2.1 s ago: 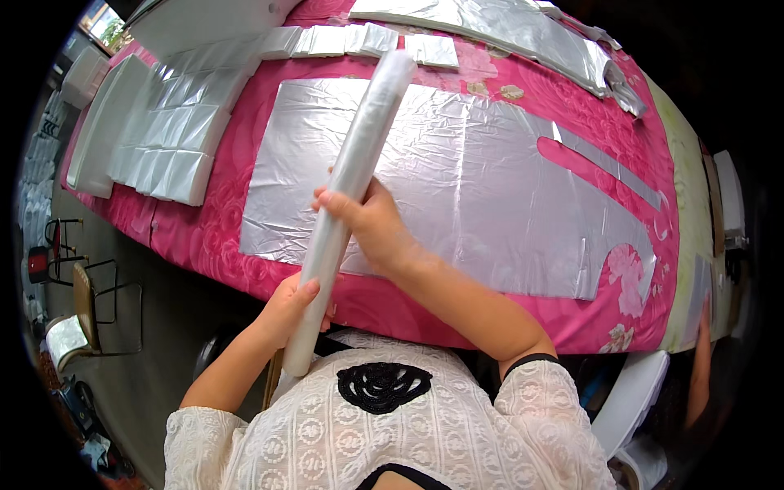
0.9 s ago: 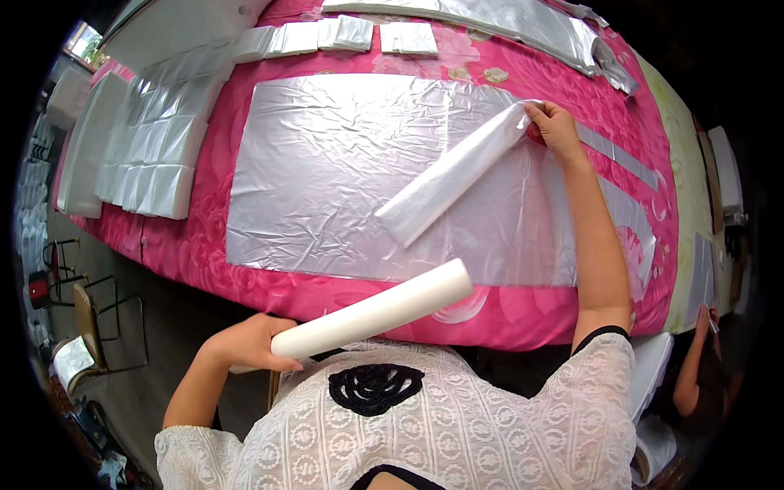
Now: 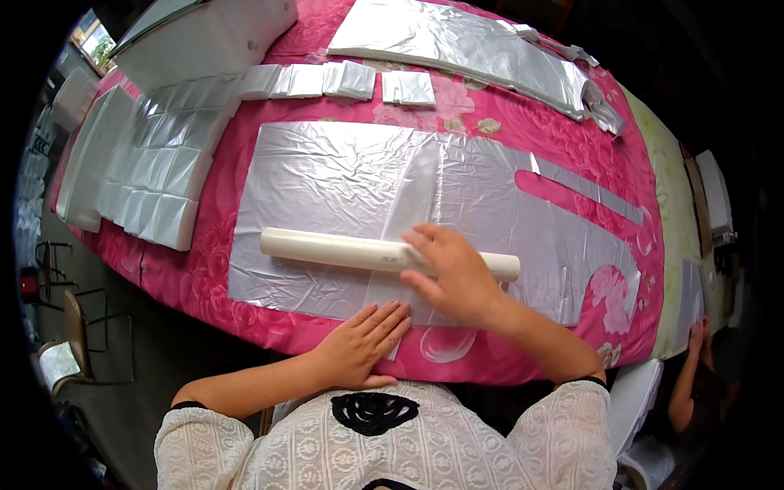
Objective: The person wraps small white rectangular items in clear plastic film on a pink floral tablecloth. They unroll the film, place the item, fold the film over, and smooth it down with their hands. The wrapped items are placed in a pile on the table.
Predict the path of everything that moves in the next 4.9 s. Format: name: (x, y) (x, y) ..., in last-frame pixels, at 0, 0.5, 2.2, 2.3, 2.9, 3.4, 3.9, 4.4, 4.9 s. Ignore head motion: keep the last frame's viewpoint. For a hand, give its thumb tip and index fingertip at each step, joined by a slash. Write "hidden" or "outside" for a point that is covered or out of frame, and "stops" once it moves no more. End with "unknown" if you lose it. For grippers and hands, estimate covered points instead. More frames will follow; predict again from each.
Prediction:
white plastic pipe: (391, 256) (425, 163) stops
thin translucent plastic apron: (405, 233) (405, 233) (408, 241) (410, 242) (409, 256) (407, 258) (406, 244) (414, 243) (421, 217)
left hand: (398, 382)/(403, 321) (404, 383)/(413, 330) (405, 303)/(403, 249) (404, 300)/(404, 250) (395, 311)/(397, 297) (384, 295)/(394, 257) (387, 255)/(385, 211) (436, 284)/(408, 215) (350, 327)/(363, 320)
right hand: (418, 263)/(411, 227) (454, 184)/(440, 155) (420, 257)/(432, 232) (420, 267)/(423, 229) (430, 274)/(418, 262) (428, 274)/(428, 270) (421, 243)/(430, 262) (420, 248)/(430, 263) (377, 250)/(383, 205)

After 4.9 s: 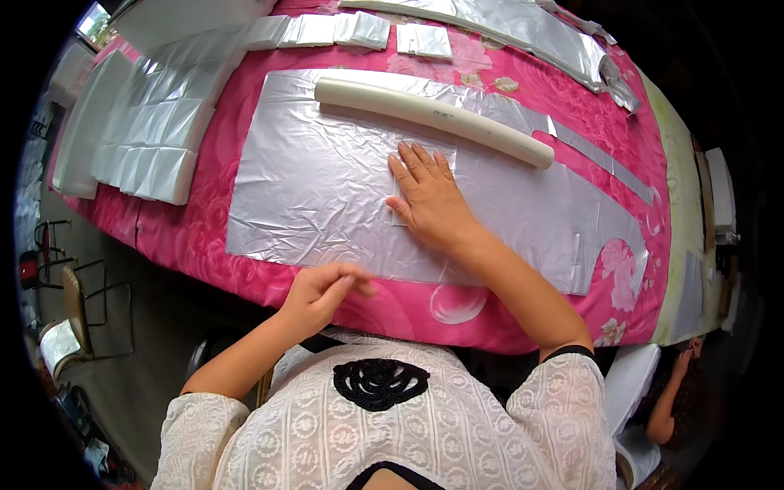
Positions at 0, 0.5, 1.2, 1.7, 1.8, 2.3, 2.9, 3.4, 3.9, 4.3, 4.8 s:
white plastic pipe: (437, 114) (437, 114) (437, 114) (445, 151) (451, 188) (493, 228) (499, 235) (500, 236) (498, 236) (497, 236) (511, 235)
thin translucent plastic apron: (435, 167) (439, 106) (442, 56) stops
thin translucent plastic apron: (466, 184) (466, 184) (466, 184) (466, 184) (466, 184) (466, 184) (466, 184) (466, 184) (466, 184) (520, 213) (531, 211)
left hand: (355, 283)/(369, 276) (311, 332)/(316, 333) (312, 309)/(315, 287) (351, 298)/(360, 267) (392, 282)/(400, 230) (494, 265)/(501, 199) (500, 266)/(513, 210) (499, 264)/(513, 211) (496, 264)/(512, 212) (497, 264)/(512, 212) (542, 266)/(538, 253)
right hand: (386, 203)/(393, 157) (295, 321)/(290, 300) (454, 50)/(460, 55) (490, 196)/(494, 169) (478, 234)/(485, 206) (610, 231)/(620, 217) (632, 238)/(642, 230) (633, 263)/(646, 261) (629, 254)/(636, 245) (635, 254)/(638, 257) (525, 279)/(538, 267)

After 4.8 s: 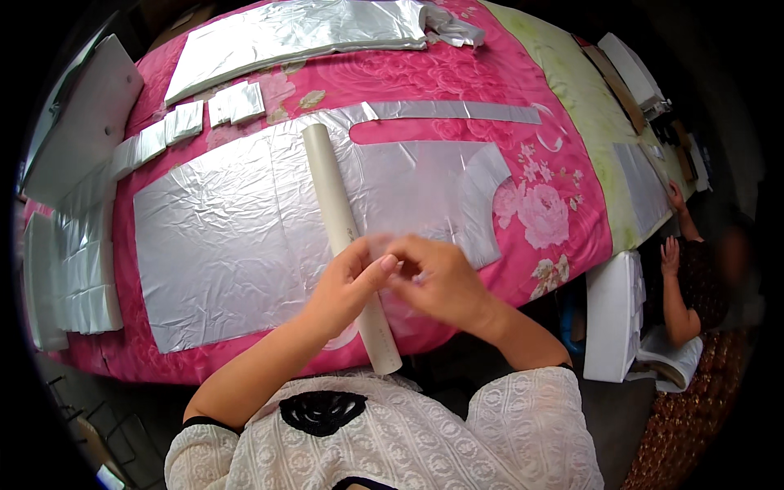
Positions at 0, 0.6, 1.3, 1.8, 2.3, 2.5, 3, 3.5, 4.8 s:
white plastic pipe: (347, 245) (348, 248) (368, 242) (360, 238) (362, 236) (362, 236) (362, 236) (362, 236) (202, 289)
thin translucent plastic apron: (392, 202) (286, 238) (286, 237) (272, 230) (273, 235) (278, 233) (264, 221) (267, 218) (190, 256)
left hand: (388, 261)/(395, 245) (172, 268)/(189, 281) (233, 250)/(238, 217) (350, 262)/(335, 216) (350, 266)/(337, 219) (351, 265)/(339, 219) (351, 266)/(339, 217) (354, 290)/(354, 250) outside
right hand: (384, 280)/(393, 262) (373, 353)/(408, 335) (393, 340)/(419, 333) (357, 240)/(373, 234) (399, 77)/(381, 88) (507, 70)/(487, 73) (372, 33)/(367, 16) (161, 318)/(151, 267) (216, 340)/(192, 313)

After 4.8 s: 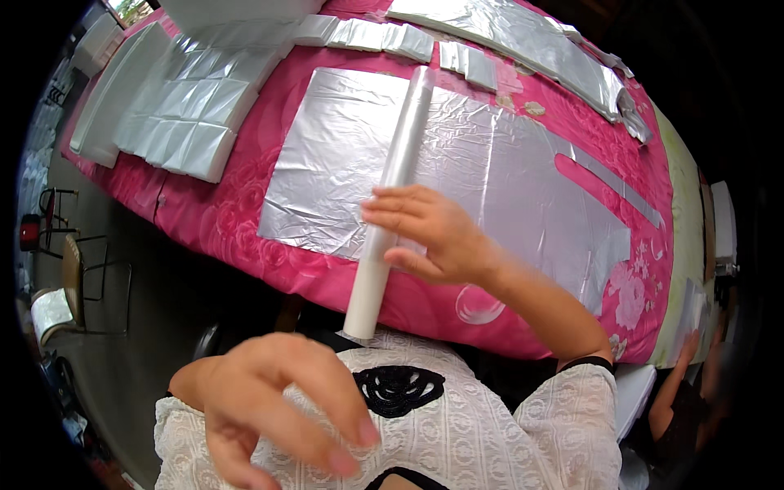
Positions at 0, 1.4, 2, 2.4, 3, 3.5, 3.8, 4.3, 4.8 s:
white plastic pipe: (390, 202) (372, 185) (362, 261) (358, 278) (413, 258) (431, 218) (430, 225) (492, 197) (463, 133)
thin translucent plastic apron: (401, 165) (394, 133) (392, 222) (438, 197) (448, 209) (452, 194) (444, 217) stops
left hand: outside/(328, 470) (355, 273)/(348, 252) (311, 328)/(341, 337) (302, 347)/(323, 346) (365, 276)/(377, 241) (422, 326)/(440, 263) (437, 341)/(446, 280) (422, 329)/(443, 273) (412, 335)/(439, 304)
right hand: (385, 260)/(368, 219) (345, 187)/(360, 169) (447, 150)/(443, 159) (503, 135)/(500, 141) (503, 135)/(501, 141) (503, 130)/(506, 123) (462, 247)/(455, 215) (524, 229)/(522, 196) (493, 153)/(482, 123)

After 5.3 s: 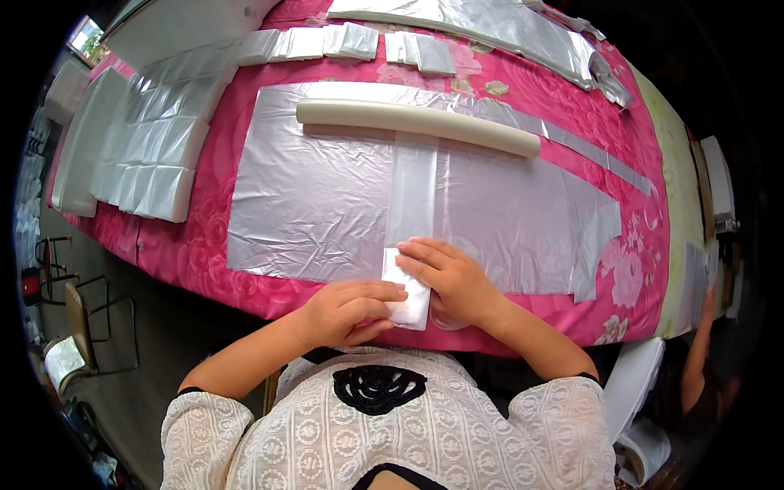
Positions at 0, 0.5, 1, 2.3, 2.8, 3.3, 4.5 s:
thin translucent plastic apron: (412, 239) (415, 208) (414, 202) (413, 220) (421, 219) (404, 221) (449, 64)
left hand: (390, 325)/(386, 311) (387, 243)/(388, 209) (414, 276)/(409, 217) (395, 232)/(373, 189) (436, 269)/(416, 198) (348, 328)/(356, 327) (317, 307)/(321, 284)
right hand: (427, 281)/(404, 259) (430, 230)/(427, 231) (429, 227)/(436, 190) (429, 223)/(437, 241) (429, 223)/(439, 241) (369, 256)/(367, 204) (441, 90)/(459, 41)

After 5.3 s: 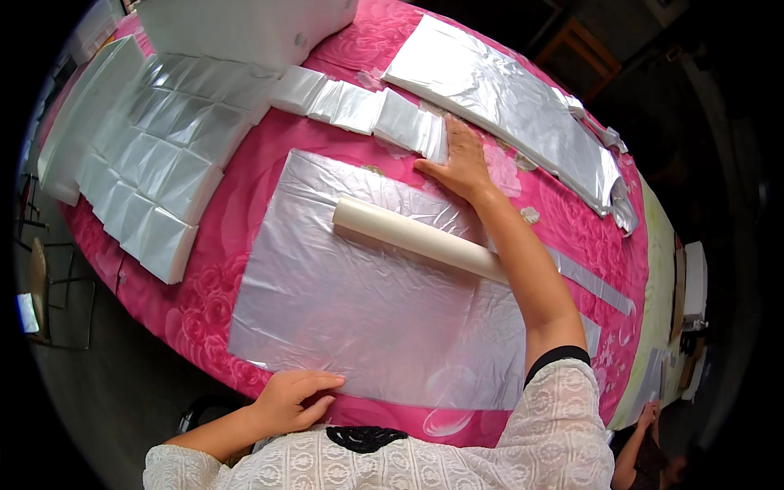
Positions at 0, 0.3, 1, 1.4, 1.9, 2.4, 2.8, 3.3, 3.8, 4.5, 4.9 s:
white plastic pipe: (434, 244) (434, 244) (446, 262) (464, 334) (480, 359) (483, 358) (487, 358) (491, 360) (496, 361) (501, 364) (501, 364)
thin translucent plastic apron: (416, 288) (416, 288) (416, 288) (416, 288) (480, 314) (516, 342) (491, 321) (497, 321) (525, 344) (474, 347) (491, 364)
left hand: (329, 401)/(340, 383) (331, 399)/(340, 382) (333, 408)/(344, 392) (416, 392)/(433, 349) (475, 392)/(499, 347) (476, 389)/(505, 338) (480, 390)/(508, 340) unknown
right hand: (414, 166)/(449, 115) (402, 160)/(443, 111) (484, 287)/(493, 251) (470, 366)/(482, 336) (569, 350)/(585, 333) (530, 347)/(549, 322) (603, 352)/(607, 346) (598, 342)/(605, 335) (591, 348)/(600, 344) (449, 458)/(447, 423) (469, 404)/(479, 383)

